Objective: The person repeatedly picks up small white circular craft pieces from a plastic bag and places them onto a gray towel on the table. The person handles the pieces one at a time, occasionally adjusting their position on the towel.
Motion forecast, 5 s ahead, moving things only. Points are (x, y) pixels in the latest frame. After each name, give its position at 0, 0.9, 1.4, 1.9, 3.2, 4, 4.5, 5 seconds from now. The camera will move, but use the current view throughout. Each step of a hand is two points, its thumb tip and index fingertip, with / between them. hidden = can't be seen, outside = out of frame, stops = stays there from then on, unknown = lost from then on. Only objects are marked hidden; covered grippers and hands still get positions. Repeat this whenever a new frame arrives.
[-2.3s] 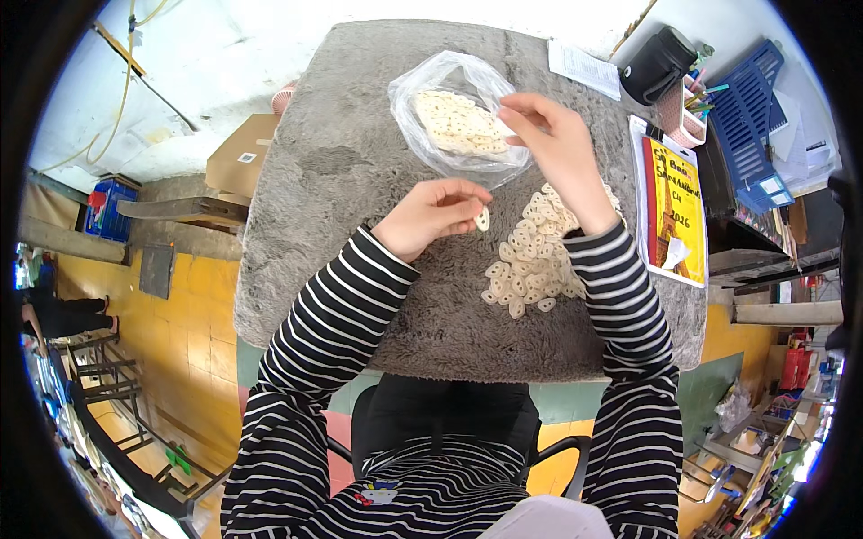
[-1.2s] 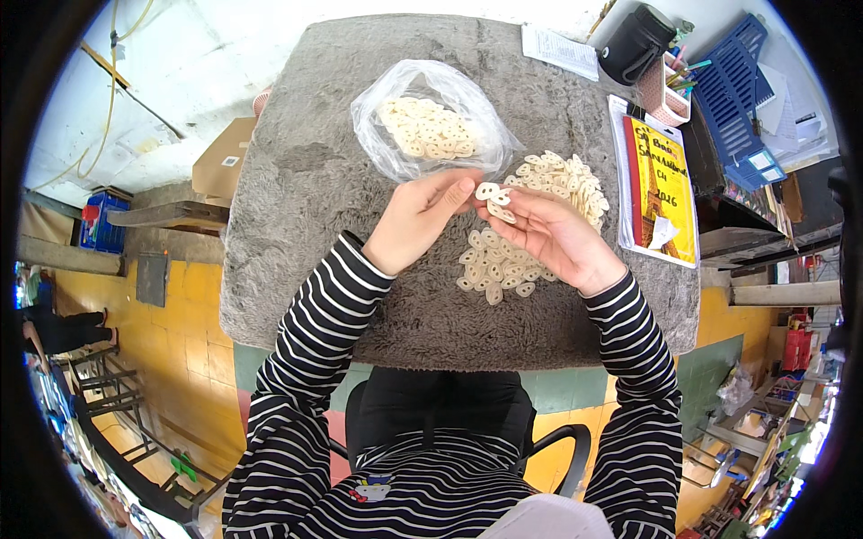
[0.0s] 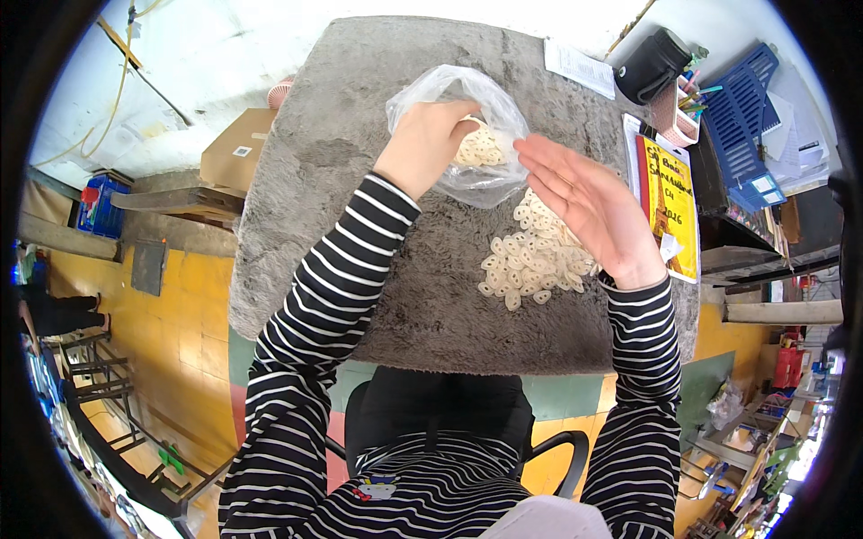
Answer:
few cream buttons: hidden (518, 240) (495, 228) (489, 217) (474, 200) hidden hidden hidden
few cream buttons: hidden hidden hidden hidden hidden hidden (532, 227) (496, 220)
left hand: (473, 125)/(475, 106) (496, 182)/(530, 221) (487, 180)/(521, 212) (497, 188)/(519, 200) (465, 163)/(501, 176) (435, 79)/(451, 113) (493, 155)/(517, 166) (490, 181)/(519, 202)
right hand: (578, 149)/(533, 142) (517, 224)/(509, 219) (514, 226)/(505, 210) (520, 192)/(513, 187) (493, 185)/(490, 172) (531, 259)/(524, 227) (530, 239)/(524, 226) (530, 207)/(517, 190)

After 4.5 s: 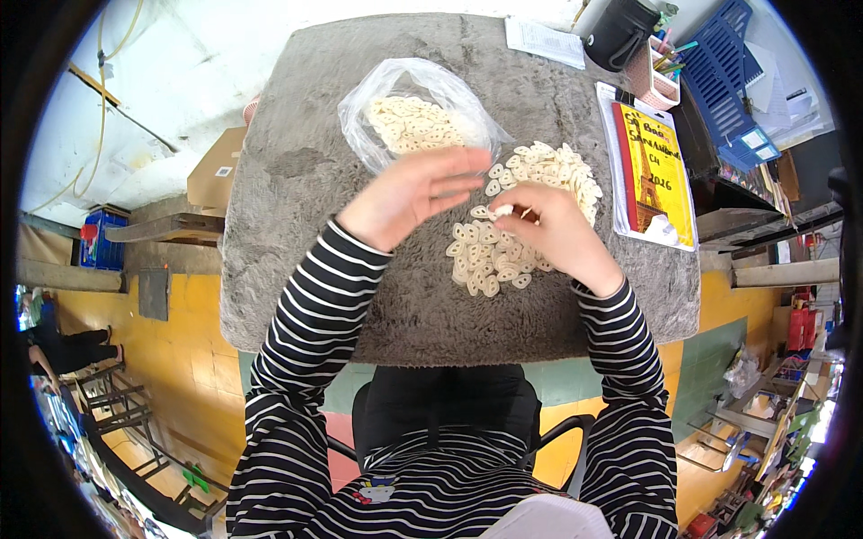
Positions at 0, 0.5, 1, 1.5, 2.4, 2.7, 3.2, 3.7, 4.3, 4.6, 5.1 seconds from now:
few cream buttons: (504, 210) (465, 207) (456, 192) (419, 194) hidden hidden hidden hidden hidden hidden hidden
few cream buttons: hidden hidden hidden hidden hidden hidden (487, 201) (457, 194) (457, 215) (482, 207) (478, 200)
left hand: (448, 141)/(480, 149) (453, 168)/(488, 186) (455, 179)/(477, 164) (419, 188)/(456, 163) (378, 83)/(388, 103) (399, 89)/(438, 93) (470, 170)/(493, 186) (456, 193)/(468, 190) (454, 207)/(460, 214) (474, 188)/(493, 206) (472, 190)/(495, 189)
right hand: (504, 222)/(496, 210) (497, 190)/(483, 173) (478, 170)/(469, 155) (446, 183)/(421, 166) (502, 246)/(489, 213) (491, 266)/(478, 241) (498, 196)/(487, 189) (438, 105)/(432, 87) (498, 228)/(492, 217) (497, 209)/(491, 201) (504, 187)/(490, 170)

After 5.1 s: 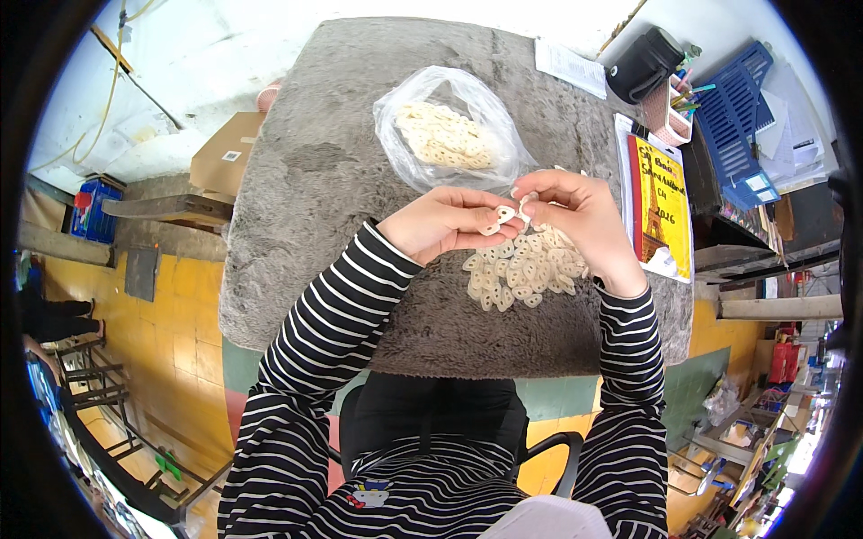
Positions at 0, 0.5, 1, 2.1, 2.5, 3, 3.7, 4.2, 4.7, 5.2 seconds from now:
few cream buttons: (500, 218) (477, 197) hidden hidden hidden hidden hidden hidden hidden hidden
left hand: (499, 208)/(516, 208) (467, 165)/(499, 179) (430, 144)/(427, 114) (427, 137)/(432, 116) (483, 184)/(496, 181) (482, 252)/(493, 234) (491, 230)/(491, 225) (437, 143)/(442, 133) (434, 144)/(433, 121) (485, 223)/(503, 207)
right hand: (529, 209)/(517, 190) (502, 170)/(486, 136) (478, 143)/(475, 125) (527, 216)/(516, 189) (530, 233)/(517, 186) (520, 236)/(513, 215) (542, 198)/(531, 185) (496, 119)/(493, 85) (513, 234)/(504, 207) (527, 229)/(523, 218)

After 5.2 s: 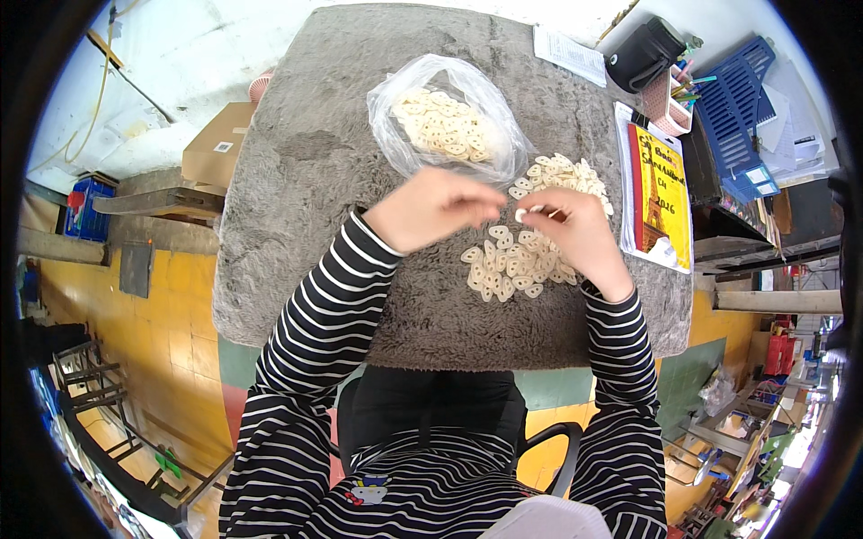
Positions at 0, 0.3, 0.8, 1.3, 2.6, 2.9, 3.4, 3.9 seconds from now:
cream button: (520, 214) (509, 141) hidden hidden hidden hidden hidden hidden
cream button: hidden hidden (508, 211) (451, 131) hidden hidden hidden hidden
few cream buttons: hidden hidden hidden hidden (518, 202) (484, 145) hidden hidden
left hand: (485, 211)/(503, 195) (500, 258)/(514, 241) (500, 220)/(509, 218) (433, 122)/(451, 122) (506, 211)/(516, 196) (455, 155)/(463, 140) (431, 132)/(434, 122) (481, 193)/(492, 178)
right hand: (527, 218)/(523, 206) (517, 156)/(508, 138) (532, 207)/(525, 186) (522, 248)/(520, 231) (531, 198)/(523, 185) (516, 153)/(509, 139) (539, 188)/(537, 170) (529, 224)/(522, 213)

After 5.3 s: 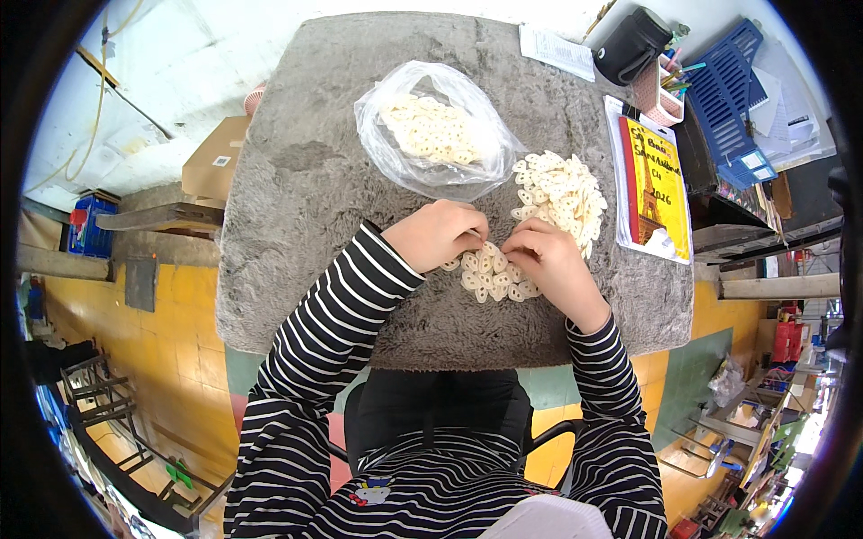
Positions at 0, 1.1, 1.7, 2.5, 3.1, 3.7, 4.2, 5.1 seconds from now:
left hand: (478, 247)/(480, 238) (452, 184)/(459, 189) (439, 141)/(454, 120) (497, 226)/(509, 212) (437, 150)/(445, 135) (433, 141)/(426, 117) (458, 169)/(466, 155) (486, 212)/(498, 196)
right hand: (511, 258)/(508, 246) (475, 139)/(475, 118) (497, 271)/(487, 248) (511, 222)/(498, 206) (532, 159)/(513, 144) (544, 177)/(512, 153) (488, 272)/(477, 254) (508, 202)/(499, 179)

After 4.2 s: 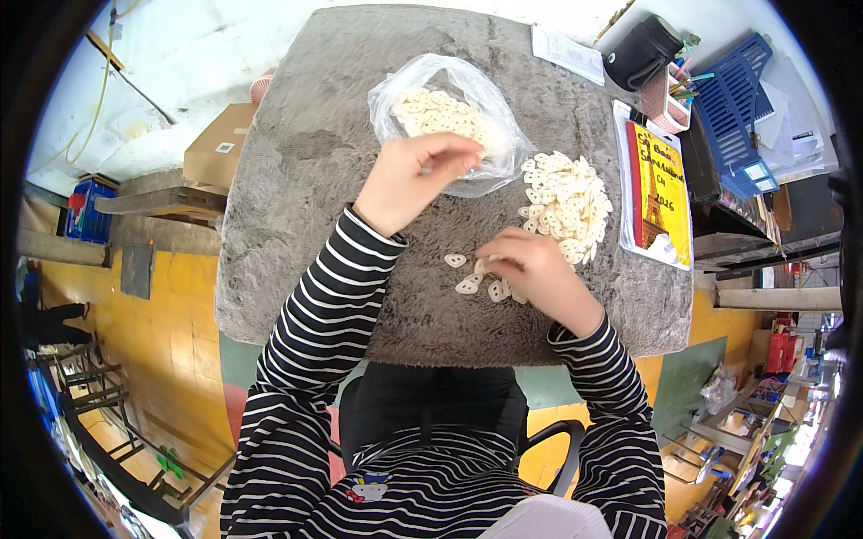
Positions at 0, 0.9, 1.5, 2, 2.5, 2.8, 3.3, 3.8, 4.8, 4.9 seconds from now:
pile of cream buttons: (556, 222) (556, 222) (556, 222) (556, 222) (556, 222) (556, 222) (556, 222) (548, 228) (524, 237) (524, 237)
left hand: (469, 164)/(478, 151) (494, 209)/(507, 194) (485, 251)/(503, 235) (478, 185)/(490, 169) (417, 113)/(426, 95) (440, 145)/(456, 134) (459, 323)/(523, 242) (511, 282)/(531, 207) (484, 227)/(501, 219) (485, 224)/(500, 218)
right hand: (493, 269)/(483, 251) (517, 200)/(509, 177) (528, 132)/(499, 114) (498, 284)/(487, 259) (519, 232)/(513, 199) (533, 121)/(530, 84) (599, 168)/(600, 143) (536, 207)/(529, 176) (542, 220)/(535, 205) (547, 211)/(536, 197)

